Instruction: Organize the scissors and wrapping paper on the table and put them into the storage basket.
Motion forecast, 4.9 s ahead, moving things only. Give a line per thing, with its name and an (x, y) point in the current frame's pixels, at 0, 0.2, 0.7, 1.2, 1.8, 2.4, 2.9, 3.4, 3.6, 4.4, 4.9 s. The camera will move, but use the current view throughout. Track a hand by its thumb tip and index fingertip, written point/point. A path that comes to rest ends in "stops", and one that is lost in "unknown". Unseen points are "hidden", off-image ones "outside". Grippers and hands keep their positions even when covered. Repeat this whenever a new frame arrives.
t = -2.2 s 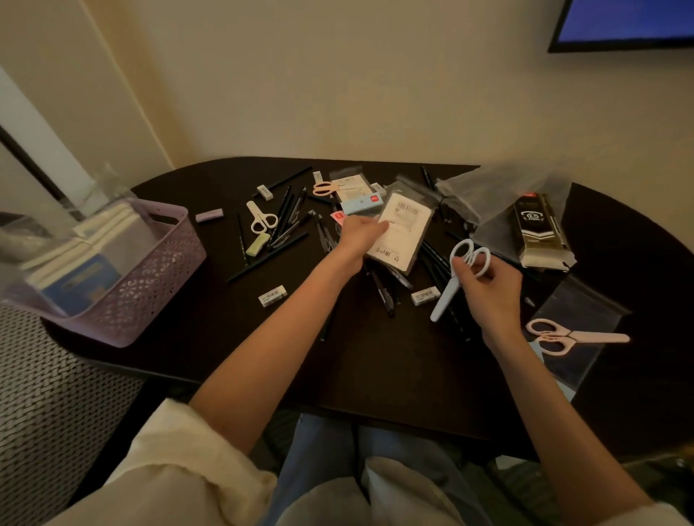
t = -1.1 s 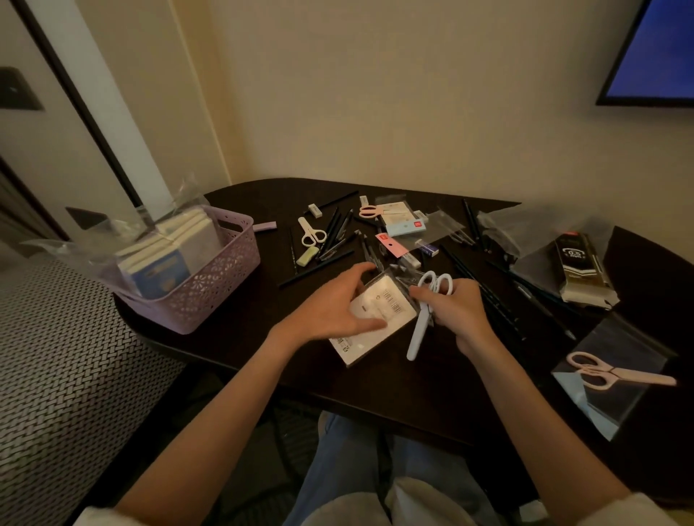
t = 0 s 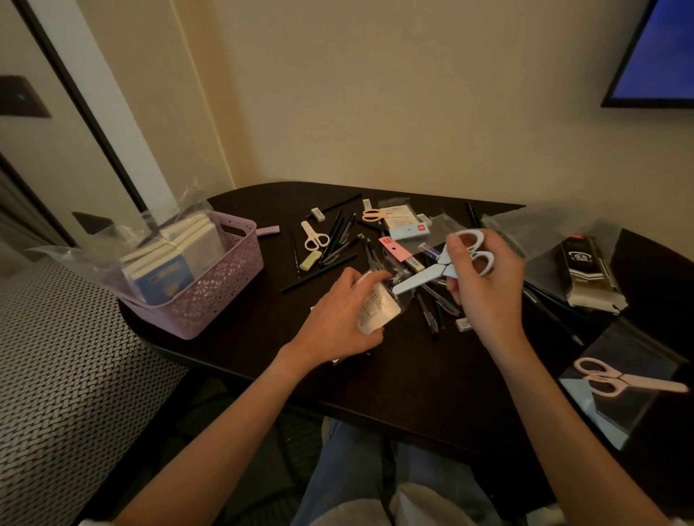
light blue scissors: (447, 267) (435, 264) (398, 272) hidden hidden hidden hidden hidden hidden hidden hidden
plastic sleeve with white barcode card: (372, 311) (376, 313) (376, 304) (353, 305) (347, 315) (344, 331) (350, 338) (355, 343) (355, 341) (355, 341) (333, 321)
left hand: (386, 329)/(388, 269) (389, 332)/(391, 271) (397, 321)/(383, 255) (379, 314)/(338, 258) (340, 284)/(310, 246) (325, 285)/(332, 283) (334, 297)/(334, 295) (342, 310)/(332, 300) (345, 307)/(331, 287) (342, 306)/(348, 296) (316, 283)/(323, 273)
right hand: (452, 238)/(448, 237) (439, 240)/(434, 237) (392, 261)/(408, 254) (372, 266)/(366, 255) (370, 273)/(362, 272) (373, 296)/(359, 286) (375, 304)/(362, 296) (361, 306)/(371, 290) (359, 310)/(361, 303) (373, 320)/(361, 302) (359, 296)/(349, 279)

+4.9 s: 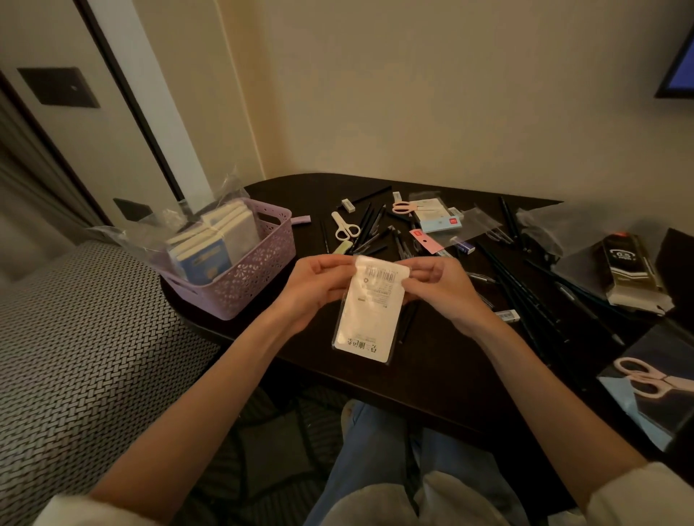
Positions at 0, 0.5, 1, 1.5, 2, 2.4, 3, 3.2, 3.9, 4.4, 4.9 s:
plastic sleeve with white barcode card: (371, 308) (296, 249) (251, 230) (254, 240) hidden hidden hidden hidden hidden hidden hidden
large pink scissors: (664, 382) (664, 382) (664, 382) (664, 382) (664, 382) (664, 382) (664, 382) (670, 378) (648, 345) (571, 287) (481, 282)
clear plastic sleeve with crumpled pale blue header: (653, 382) (653, 382) (653, 382) (653, 382) (653, 382) (653, 382) (653, 382) (653, 382) (644, 377) (491, 277) (416, 288)
left hand: (356, 270)/(362, 261) (278, 211)/(282, 207) (246, 205)/(244, 219) (255, 223)/(252, 235) (240, 244)/(258, 242) (339, 250)/(334, 221) (517, 337)/(523, 303) (551, 360)/(562, 332) (585, 376)/(591, 374) (431, 311)/(453, 305) (372, 317)/(384, 316)
right hand: (397, 285)/(388, 267) (336, 237)/(330, 221) (328, 241)/(325, 222) (334, 249)/(329, 230) (349, 252)/(344, 232) (407, 282)/(417, 251) (622, 362)/(607, 329) (630, 391)/(632, 364) (608, 331)/(611, 314) (527, 276)/(557, 268) (446, 271)/(457, 271)

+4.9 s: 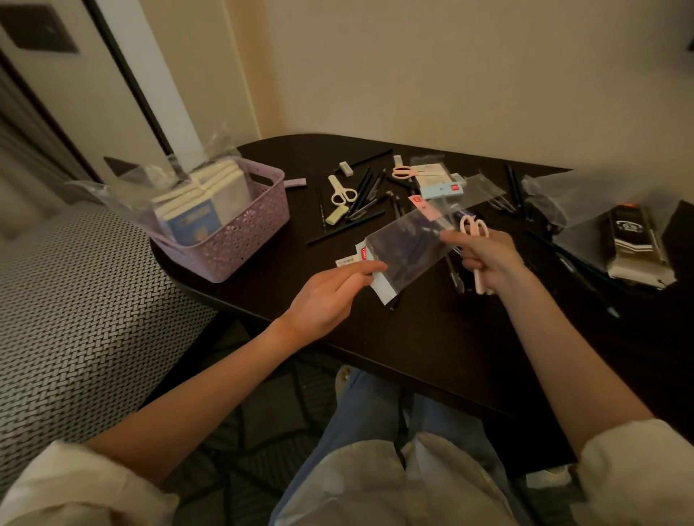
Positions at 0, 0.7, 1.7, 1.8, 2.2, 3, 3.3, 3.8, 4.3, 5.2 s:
large pink scissors: (476, 247) (445, 248) (440, 254) (441, 253) (445, 252) (438, 233) (444, 230) (458, 184) (439, 196) (404, 211)
clear plastic sleeve with crumpled pale blue header: (406, 251) (377, 236) (375, 266) (375, 265) (376, 266) (380, 256) (381, 259) (377, 263) (380, 262) (386, 256)
left hand: (362, 281)/(373, 281) (371, 260)/(350, 231) (387, 284)/(392, 230) (387, 286)/(392, 232) (388, 286)/(403, 229) (406, 284)/(407, 226) (398, 277)/(392, 229) (397, 275)/(389, 232) (408, 268)/(396, 224) (418, 241)/(395, 192)
right hand: (441, 236)/(453, 237) (407, 238)/(421, 232) (404, 243)/(413, 235) (404, 245)/(412, 237) (410, 247)/(414, 236) (397, 244)/(404, 221) (404, 239)/(417, 214) (445, 166)/(440, 164) (437, 184)/(437, 180) (410, 199)/(408, 198)

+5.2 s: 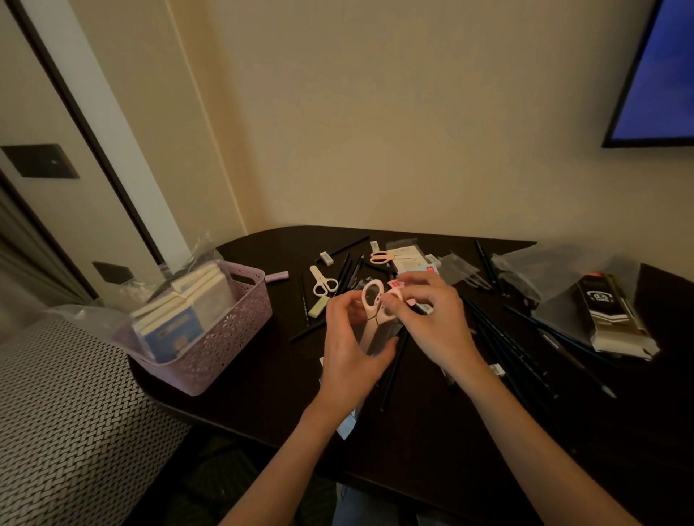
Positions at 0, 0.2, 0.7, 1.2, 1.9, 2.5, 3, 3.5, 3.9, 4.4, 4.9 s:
large pink scissors: (377, 312) (368, 323) (362, 339) (366, 353) (362, 361) (363, 364) (366, 366) (368, 373) (365, 377) (362, 380) (339, 338)
clear plastic sleeve with crumpled pale blue header: (367, 356) (365, 356) (355, 357) (358, 358) (360, 371) (364, 371) (367, 374) (366, 381) (363, 386) (361, 390) (335, 346)
left hand: (396, 338)/(367, 293) (395, 337)/(364, 294) (343, 337)/(349, 324) (350, 337)/(355, 329) (332, 314)/(343, 306) (346, 322)/(349, 310) (352, 325)/(347, 309) (358, 333)/(362, 326) (355, 336)/(359, 329) (341, 335)/(353, 332) (324, 358)/(328, 350)
right hand: (382, 299)/(381, 297) (375, 305)/(368, 312) (368, 305)/(357, 297) (368, 302)/(369, 266) (378, 316)/(365, 302) (387, 311)/(371, 302) (365, 326)/(364, 320) (361, 332)/(361, 328) (379, 343)/(373, 333) (375, 344)/(367, 333) (362, 306)/(358, 299)

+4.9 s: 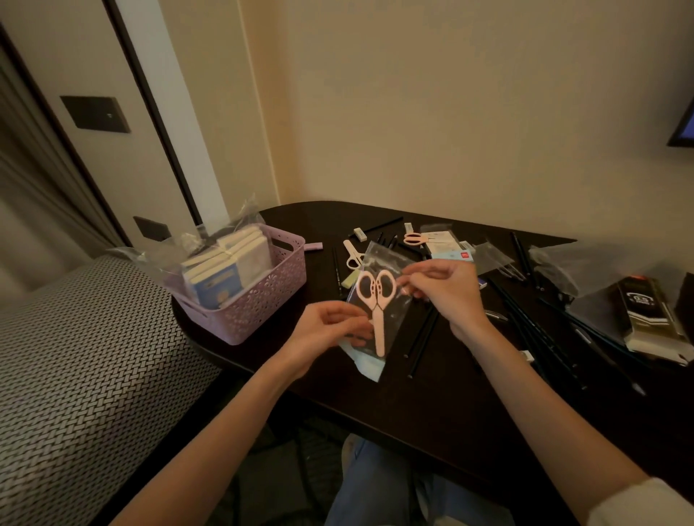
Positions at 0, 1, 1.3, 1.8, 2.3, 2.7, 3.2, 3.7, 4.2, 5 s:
large pink scissors: (377, 307) (260, 258) (267, 267) (265, 276) stops
clear plastic sleeve with crumpled pale blue header: (377, 311) (250, 259) (255, 270) (256, 279) (250, 282) stops
white scissors: (355, 255) (355, 255) (355, 255) (355, 255) (355, 255) (355, 255) (355, 255) (362, 253) (373, 249) (389, 273)
plastic sleeve with white card and blue header: (444, 243) (444, 243) (444, 243) (444, 243) (444, 243) (444, 243) (444, 243) (444, 243) (442, 243) (423, 280)
left hand: (364, 322)/(366, 316) (221, 261)/(215, 235) (223, 273)/(233, 268) (232, 290)/(257, 291) (250, 254)/(264, 247) (333, 257)/(339, 247) (371, 251)/(343, 249) (371, 257)/(356, 260) (373, 244)/(373, 257) (395, 270)/(403, 275)
right hand: (405, 278)/(402, 271) (279, 235)/(288, 241) (284, 243)/(285, 235) (279, 249)/(286, 261) (334, 228)/(325, 225) (423, 248)/(417, 242) (451, 267)/(447, 254) (452, 264)/(452, 241) (451, 250)/(450, 245) (438, 271)/(437, 268)

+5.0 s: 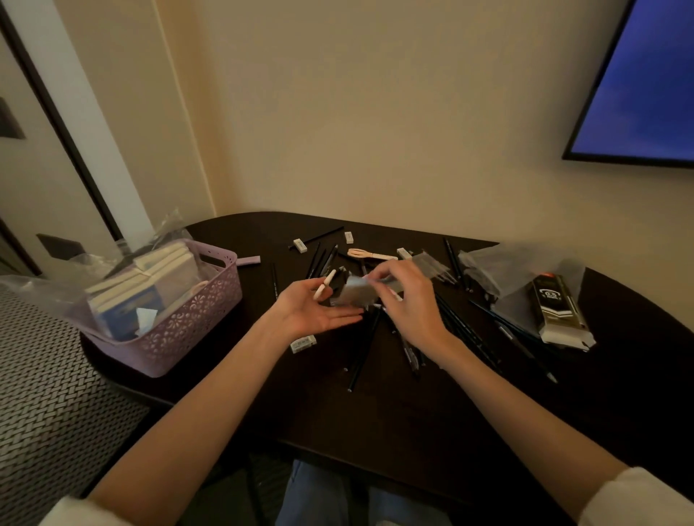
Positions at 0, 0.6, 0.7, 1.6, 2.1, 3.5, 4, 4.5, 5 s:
white scissors: (324, 285) (333, 294) (340, 295) (395, 294) (380, 290) (396, 284) (386, 276) (362, 275) (345, 291)
plastic sleeve with white card and blue header: (358, 291) (346, 316) (346, 321) (325, 325) (331, 332) (326, 335) (332, 335) (342, 325) (337, 323)
left hand: (330, 282)/(339, 287) (343, 301)/(346, 298) (352, 307)/(353, 303) (326, 319)/(333, 278) (332, 333)/(343, 279) (350, 336)/(336, 301) (356, 339)/(344, 301) (363, 334)/(347, 300) (356, 332)/(338, 300)
right hand: (370, 282)/(368, 279) (373, 282)/(370, 280) (367, 282)/(366, 276) (395, 286)/(400, 257) (360, 284)/(361, 289) (380, 289)/(377, 253) (380, 278)/(385, 270) (356, 270)/(363, 257) (345, 278)/(346, 272)

